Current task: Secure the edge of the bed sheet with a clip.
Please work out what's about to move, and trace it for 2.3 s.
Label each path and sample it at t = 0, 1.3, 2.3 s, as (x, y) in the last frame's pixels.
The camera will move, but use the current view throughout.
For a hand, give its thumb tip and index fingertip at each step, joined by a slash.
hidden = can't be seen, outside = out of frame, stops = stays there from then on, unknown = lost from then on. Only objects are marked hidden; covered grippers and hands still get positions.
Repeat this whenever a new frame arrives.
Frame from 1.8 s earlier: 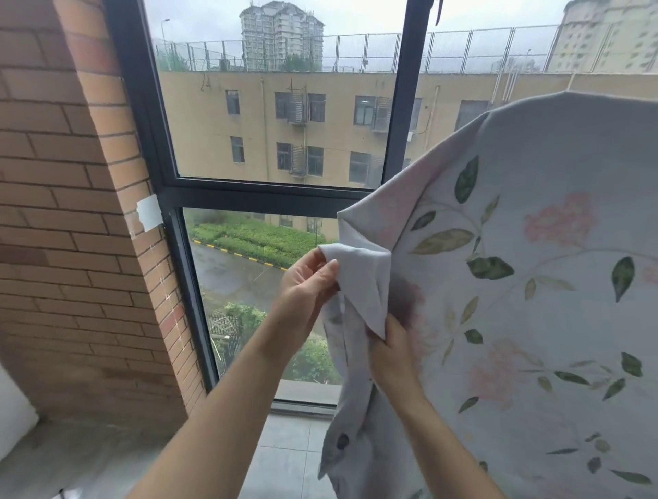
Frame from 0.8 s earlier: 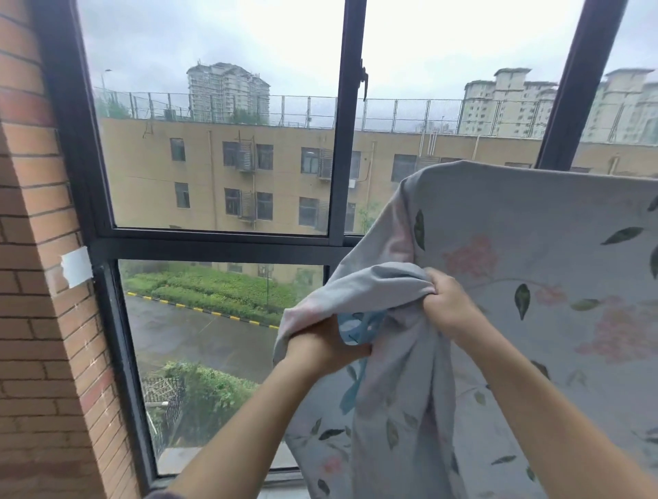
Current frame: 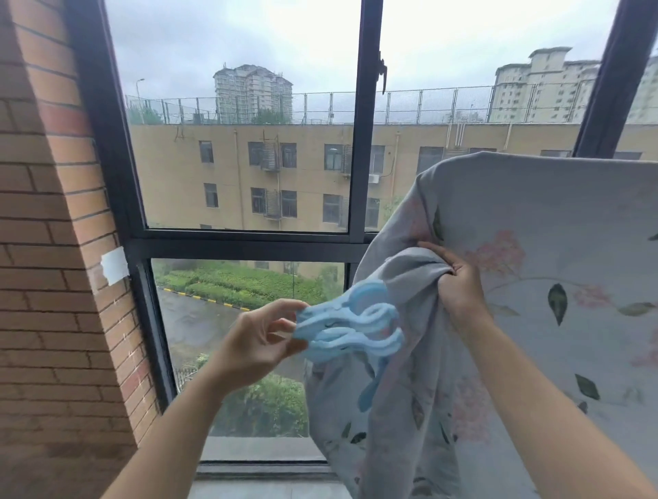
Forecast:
floral bed sheet: (514, 329) (563, 350) (501, 334)
large light blue plastic clip: (350, 322) (423, 325) (379, 285)
large light blue plastic clip: (372, 386) (388, 387) (285, 348)
left hand: (316, 347)/(314, 311) (420, 415)/(368, 368) (271, 362)/(272, 343)
right hand: (437, 281)/(418, 245) (447, 341)/(426, 313) (360, 303)/(368, 293)

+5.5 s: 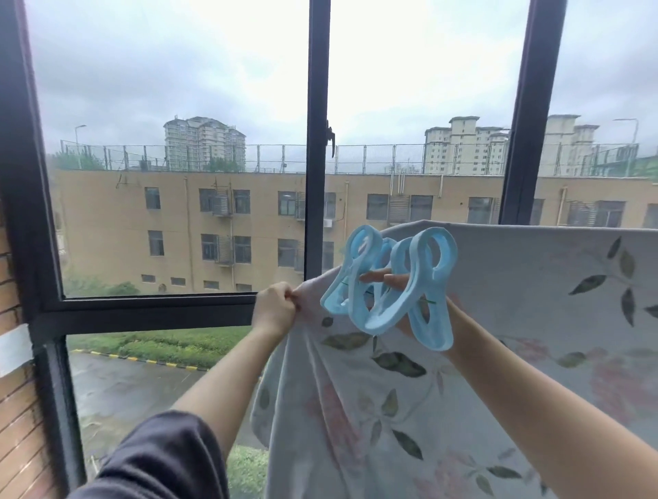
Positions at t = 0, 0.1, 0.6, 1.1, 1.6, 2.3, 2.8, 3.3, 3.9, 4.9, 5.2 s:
floral bed sheet: (493, 365) (503, 368) (566, 387) outside outside outside outside outside outside (532, 321) (515, 322)
large light blue plastic clip: (396, 288) (401, 293) (447, 325) (492, 356) (536, 386) (441, 431) (431, 392) (430, 387) (382, 278) (365, 271) (363, 272)
large light blue plastic clip: (378, 278) (385, 283) (420, 310) (455, 337) (489, 363) (473, 340) (448, 314) (468, 290) (508, 256) (468, 191) (456, 215)
left hand: (285, 301)/(294, 304) (330, 345)/(334, 350) unknown
right hand: (383, 308)/(366, 285) (391, 295)/(370, 294) unknown

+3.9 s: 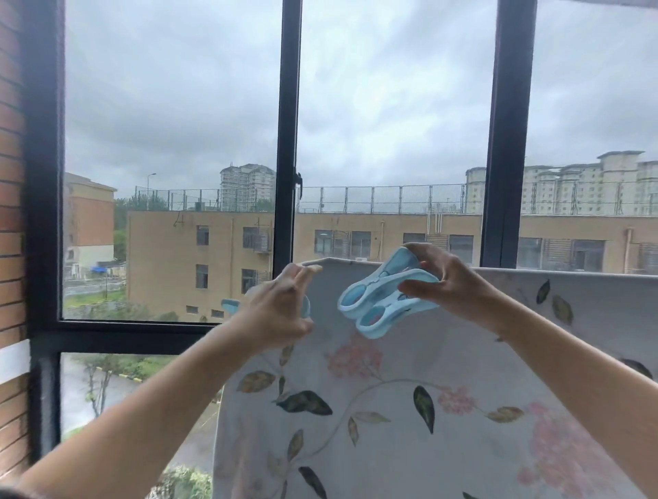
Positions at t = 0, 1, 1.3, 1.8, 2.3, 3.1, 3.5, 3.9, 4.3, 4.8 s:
floral bed sheet: (463, 391) (424, 343) (418, 341) (428, 378) (409, 419) (408, 430) (417, 429) (445, 428) (416, 408) (416, 408)
large light blue plastic clip: (252, 308) (255, 302) (253, 303) (248, 334) (307, 392) (317, 437) (340, 489) outside outside outside
large light blue plastic clip: (386, 293) (366, 230) (362, 252) (358, 247) (359, 252) (359, 252) (359, 252) (359, 252) (359, 252) hidden
left hand: (309, 315)/(322, 260) (320, 293)/(324, 246) (319, 296)/(323, 247) (304, 305)/(302, 252) (244, 346)/(238, 341) (204, 445)/(208, 447) (240, 479)/(227, 442) outside/(237, 496) outside outside
right hand: (399, 290)/(397, 249) (344, 215)/(353, 201) (340, 236)/(348, 224) (358, 269)/(382, 217) (307, 410)/(297, 399) (328, 449)/(318, 434) (365, 482)/(344, 472) outside outside outside

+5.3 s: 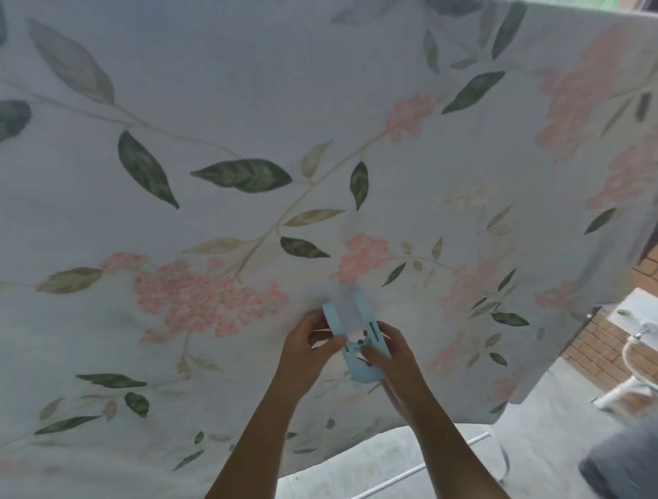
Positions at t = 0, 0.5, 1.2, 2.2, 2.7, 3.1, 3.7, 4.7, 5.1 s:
floral bed sheet: (288, 237) (288, 237) (288, 237) (629, 185) (612, 150) (604, 146) (599, 150) (602, 184) (602, 182)
large light blue plastic clip: (356, 337) (500, 319) (589, 262) outside outside outside outside stops
left hand: (342, 337)/(335, 314) (500, 322)/(480, 303) (570, 230)/(566, 210) outside outside/(635, 40) outside/(631, 40) outside/(631, 29) outside outside
right hand: (353, 349)/(364, 326) (538, 335)/(524, 311) (598, 246)/(598, 223) outside outside outside outside (645, 216)/(636, 215) (650, 139)/(652, 141)

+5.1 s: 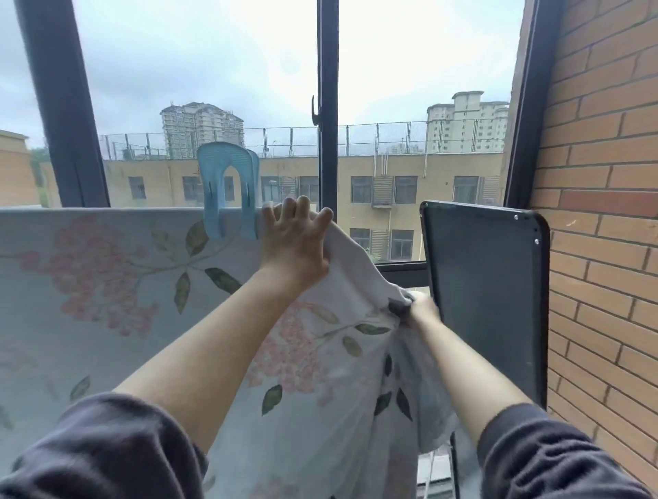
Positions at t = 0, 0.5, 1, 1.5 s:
floral bed sheet: (206, 355) (192, 364) (191, 366) (187, 382)
left hand: (322, 245)/(327, 212) (351, 306)/(369, 274) (354, 347)/(371, 331) (287, 495)/(309, 466)
right hand: (393, 300)/(390, 304) (367, 414)/(357, 406) (388, 465)/(384, 464) (392, 471)/(394, 482)

